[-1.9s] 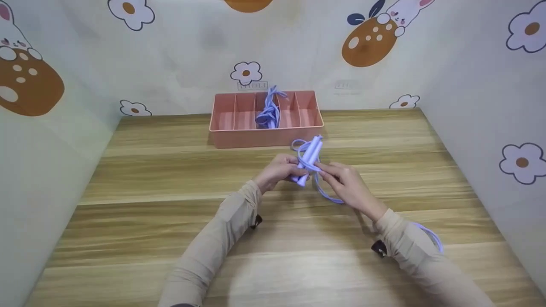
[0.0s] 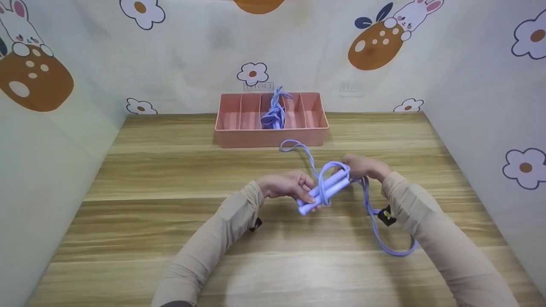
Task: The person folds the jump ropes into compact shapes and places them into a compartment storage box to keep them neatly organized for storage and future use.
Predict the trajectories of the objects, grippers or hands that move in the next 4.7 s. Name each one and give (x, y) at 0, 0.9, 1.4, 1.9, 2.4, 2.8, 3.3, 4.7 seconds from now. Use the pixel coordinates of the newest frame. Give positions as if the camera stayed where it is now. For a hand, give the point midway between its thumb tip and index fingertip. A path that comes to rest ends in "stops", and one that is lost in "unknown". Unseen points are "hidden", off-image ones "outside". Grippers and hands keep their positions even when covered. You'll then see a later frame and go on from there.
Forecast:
light blue jump rope: (325, 189) (323, 197) (313, 177) (308, 157) (297, 141) (285, 135) (295, 140) (312, 191)
left hand: (315, 204) (313, 210) (310, 185) (304, 168) (293, 152) (284, 146) (291, 155) (298, 200)
right hand: (339, 181) (318, 170) (310, 162) (311, 168) (321, 182) (326, 188) (331, 182) (323, 152)

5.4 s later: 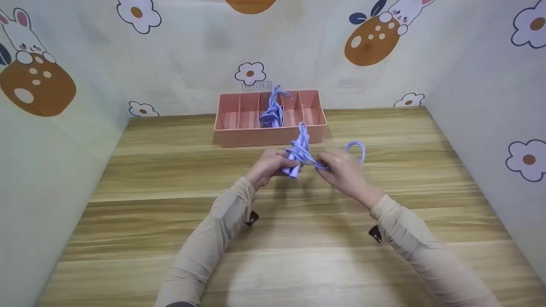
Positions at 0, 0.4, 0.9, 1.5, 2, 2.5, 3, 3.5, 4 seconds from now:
light blue jump rope: (300, 153) (304, 151) (295, 140) (305, 157) (326, 234) (308, 257) (295, 215) (287, 166) (280, 135)
left hand: (296, 165) (301, 163) (293, 150) (299, 171) (308, 242) (289, 254) (281, 219) (280, 181) (280, 146)
right hand: (314, 168) (318, 169) (318, 161) (325, 170) (345, 164) (361, 129) (373, 103) (355, 116) (334, 182)

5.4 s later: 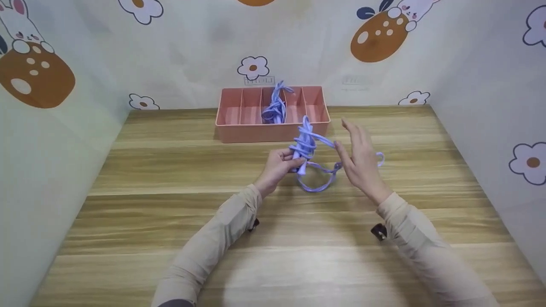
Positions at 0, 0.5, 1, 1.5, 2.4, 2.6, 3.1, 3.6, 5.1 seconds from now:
light blue jump rope: (304, 146) (307, 141) (298, 141) (308, 157) (322, 206) (316, 200) (303, 168) (301, 158) (299, 158)
left hand: (302, 160) (304, 155) (296, 157) (300, 172) (307, 213) (301, 209) (289, 181) (291, 171) (293, 169)
right hand: (332, 139) (315, 158) (314, 173) (324, 174) (324, 173) (326, 165) (319, 160) (310, 165) (308, 173)

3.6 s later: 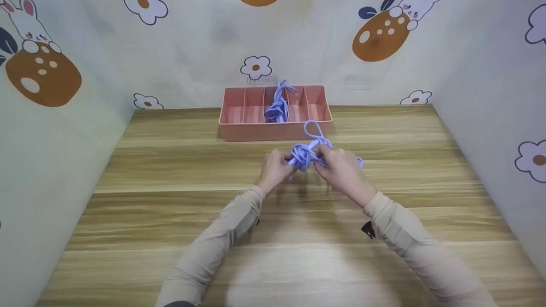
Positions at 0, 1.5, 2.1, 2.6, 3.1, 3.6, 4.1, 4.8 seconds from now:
light blue jump rope: (304, 155) (302, 156) (288, 140) (269, 137) (314, 195) (326, 224) (317, 192) (292, 143)
left hand: (294, 168) (296, 167) (283, 155) (264, 151) (295, 203) (308, 228) (301, 203) (284, 158)
right hand: (313, 163) (310, 170) (323, 179) (347, 192) (353, 163) (345, 133) (334, 111) (337, 182)

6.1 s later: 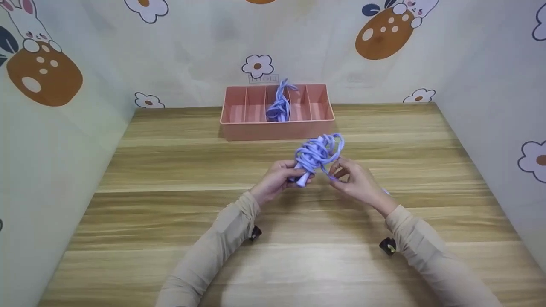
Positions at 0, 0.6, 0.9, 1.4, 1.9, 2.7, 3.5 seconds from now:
light blue jump rope: (314, 155) (303, 172) (307, 190) (313, 181) (292, 150) (324, 181) (306, 177)
left hand: (305, 172) (304, 181) (307, 183) (298, 194) (285, 166) (309, 195) (297, 190)
right hand: (327, 178) (309, 172) (291, 168) (316, 155) (327, 175) (330, 177) (317, 174)

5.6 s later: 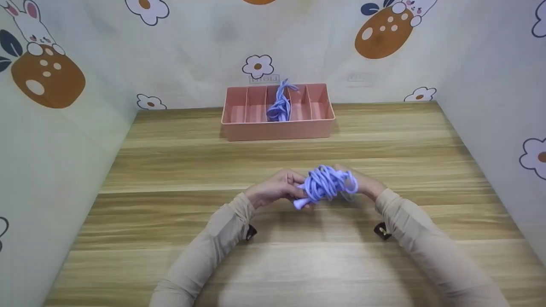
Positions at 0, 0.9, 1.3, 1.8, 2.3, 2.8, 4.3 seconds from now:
light blue jump rope: (324, 184) (317, 202) (310, 185) (300, 162) (310, 164) (313, 174) (319, 175)
left hand: (308, 198) (304, 212) (299, 197) (293, 177) (303, 183) (303, 193) (307, 182)

